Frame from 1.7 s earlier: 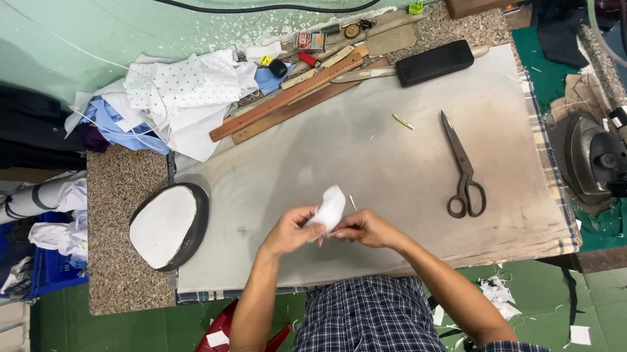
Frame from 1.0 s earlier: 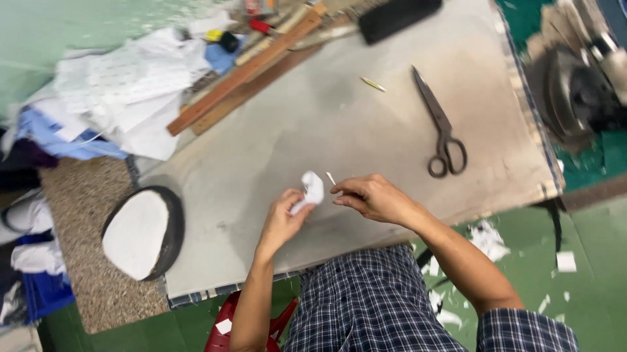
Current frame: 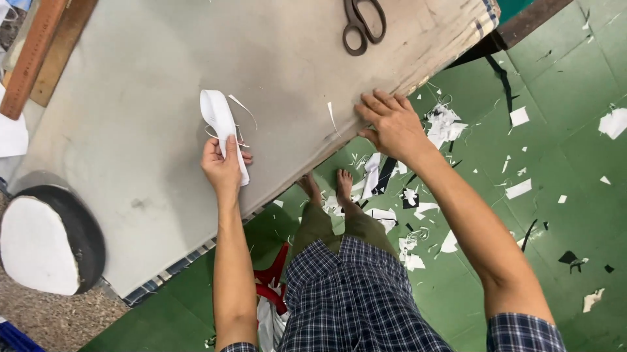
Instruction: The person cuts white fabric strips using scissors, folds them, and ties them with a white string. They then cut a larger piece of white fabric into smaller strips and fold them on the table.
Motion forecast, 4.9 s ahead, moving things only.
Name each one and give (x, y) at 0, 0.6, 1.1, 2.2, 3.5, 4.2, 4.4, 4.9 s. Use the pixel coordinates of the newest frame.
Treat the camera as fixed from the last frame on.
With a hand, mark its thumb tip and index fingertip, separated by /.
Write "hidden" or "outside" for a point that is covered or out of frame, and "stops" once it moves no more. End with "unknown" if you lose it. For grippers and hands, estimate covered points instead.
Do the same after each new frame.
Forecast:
folded bundle of white fabric strips: (224, 132) (224, 132) (223, 133) (140, 160) (156, 183) (161, 195) stops
wide white fabric piece: (371, 176) (371, 176) (371, 176) (218, 112) (186, 101) (229, 157) (164, 140) (49, 95)
left hand: (231, 137)/(228, 139) (232, 139)/(230, 140) (234, 139)/(234, 138) (162, 164)/(163, 165) (179, 203)/(168, 203) (142, 125)/(150, 119) (19, 110)/(31, 111) (85, 55)/(112, 75)
right hand: (359, 133)/(357, 107) (363, 128)/(356, 108) (387, 123)/(391, 110) (249, 109)/(262, 119) (204, 108)/(213, 109) (258, 169)/(262, 167) (251, 150)/(251, 142) (255, 141)/(235, 122)

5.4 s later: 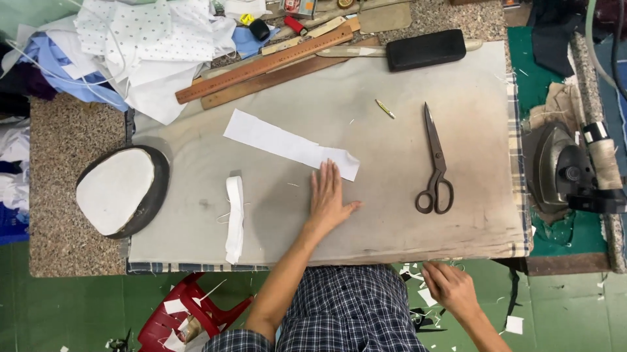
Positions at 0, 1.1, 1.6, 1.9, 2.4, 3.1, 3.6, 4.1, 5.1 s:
large dark tailor's scissors: (436, 163) (449, 180) (464, 248) (446, 253) (413, 243) (398, 231) (362, 209) (329, 188) (360, 171)
wide white fabric piece: (291, 146) (316, 175) (320, 172) stops
left hand: (357, 200)/(332, 162) (379, 244)/(368, 212) (427, 273)/(413, 243) (393, 237)/(361, 218) (393, 238)/(361, 216) (390, 238)/(363, 217) (390, 238)/(366, 218) (385, 237)/(363, 218) (359, 218)/(343, 199)
right hand: (423, 272)/(425, 267) (453, 208)/(457, 189) (493, 275)/(480, 267) (475, 270)/(462, 277) (434, 267)/(429, 266) (414, 251)/(412, 253) (377, 229)/(380, 231) (342, 204)/(349, 212) (374, 191)/(379, 205)

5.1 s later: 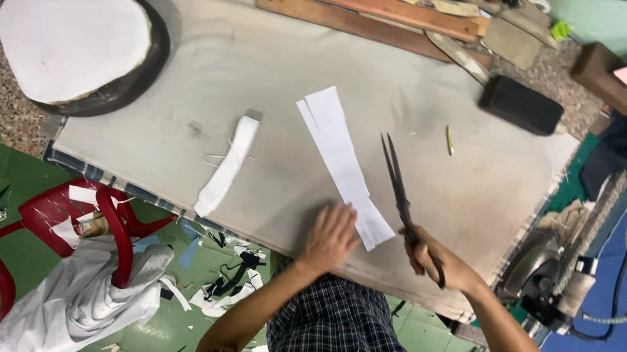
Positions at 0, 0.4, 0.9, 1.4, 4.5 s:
large dark tailor's scissors: (405, 207) (444, 300) (468, 235) (445, 227) (473, 124)
wide white fabric piece: (344, 164) (344, 164) (349, 163) outside outside
left hand: (363, 241)/(358, 213) (385, 253)/(368, 225) (399, 238)/(391, 228) (327, 30)/(314, 6) (401, 351)/(418, 341)
right hand: (415, 245)/(399, 248) (448, 329)/(433, 316) (451, 261)/(454, 253) (414, 245)/(435, 238) unknown

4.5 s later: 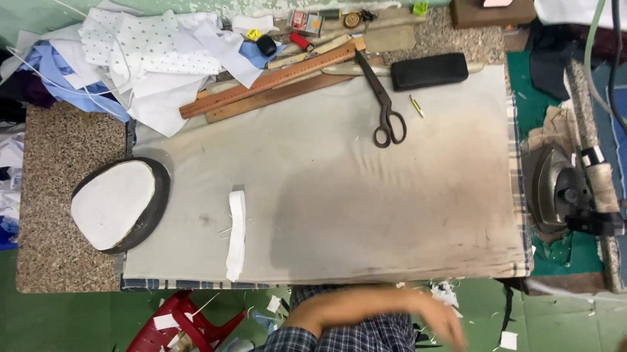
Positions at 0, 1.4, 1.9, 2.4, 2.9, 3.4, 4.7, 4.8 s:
folded bundle of white fabric strips: (236, 235) (236, 235) (236, 235) (237, 230) (317, 226) (347, 224) (323, 210) (325, 210)
narrow white fabric strip: hidden (340, 304) (356, 198) (344, 215) (380, 290) stops
left hand: (451, 320)/(468, 305) (315, 285)/(319, 289) (232, 198)/(216, 191) (246, 207)/(237, 189) (306, 249)/(315, 227) (331, 240)/(335, 240) (325, 256)/(339, 247) (321, 233)/(330, 228)

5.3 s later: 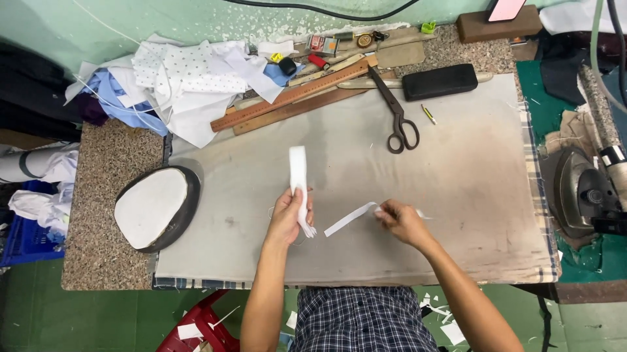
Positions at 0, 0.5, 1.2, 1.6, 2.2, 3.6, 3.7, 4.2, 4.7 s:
folded bundle of white fabric strips: (300, 191) (354, 221) (340, 218) (346, 217) (337, 222) (334, 234) (334, 235) (329, 243) (331, 237)
narrow white fabric strip: (372, 206) (334, 202) (353, 221) (341, 218) (341, 227) (342, 228) (341, 229) (317, 219) (326, 221)
left hand: (299, 188)/(310, 189) (349, 224)/(354, 232) (331, 211)/(339, 215) (339, 214)/(340, 229) (328, 220)/(332, 217) (327, 223)/(327, 216) (336, 227)/(338, 220) (335, 233)/(340, 228) (338, 224)/(335, 218)
right hand: (377, 215)/(379, 213) (339, 209)/(337, 204) (357, 232)/(356, 234) (358, 242)/(358, 241) (362, 250)/(361, 246) (375, 252)/(374, 240) (366, 248)/(365, 238) (337, 220)/(334, 201) (335, 241)/(341, 222)

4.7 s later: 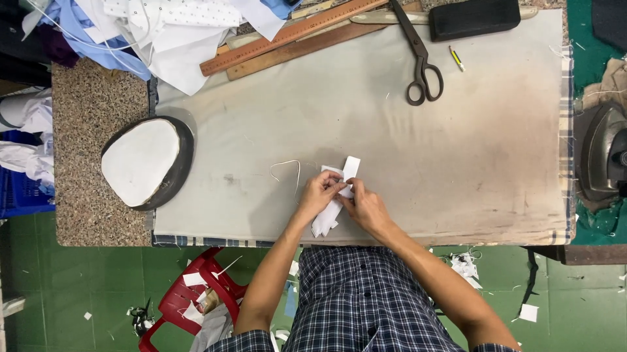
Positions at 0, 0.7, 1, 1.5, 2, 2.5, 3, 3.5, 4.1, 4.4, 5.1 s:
folded bundle of white fabric strips: (337, 198) (337, 196) (337, 195) (335, 197) (336, 192) (337, 195) (343, 194) (375, 199) (351, 181) (330, 193) (329, 192)
narrow white fabric strip: (342, 187) (338, 190) (338, 188) (338, 190) (338, 188) (337, 192) (342, 183) (379, 195) (347, 192) (329, 200) (332, 188)
left hand: (345, 184)/(342, 177) (332, 194)/(337, 181) (335, 198)/(335, 195) (335, 194)/(331, 194) (308, 187)/(304, 188) (317, 187)/(319, 187) (338, 197)/(339, 190) (370, 197)/(370, 198) (336, 181)/(341, 181) (322, 195)/(320, 196) (327, 180)/(329, 184)
right hand: (342, 202)/(348, 182) (347, 195)/(346, 194) (347, 193)/(345, 196) (346, 195)/(344, 188) (364, 193)/(366, 187) (351, 197)/(351, 184) (342, 191)/(342, 189) (395, 201)/(394, 197) (360, 210)/(362, 207) (337, 219)/(339, 219) (309, 212)/(339, 213)

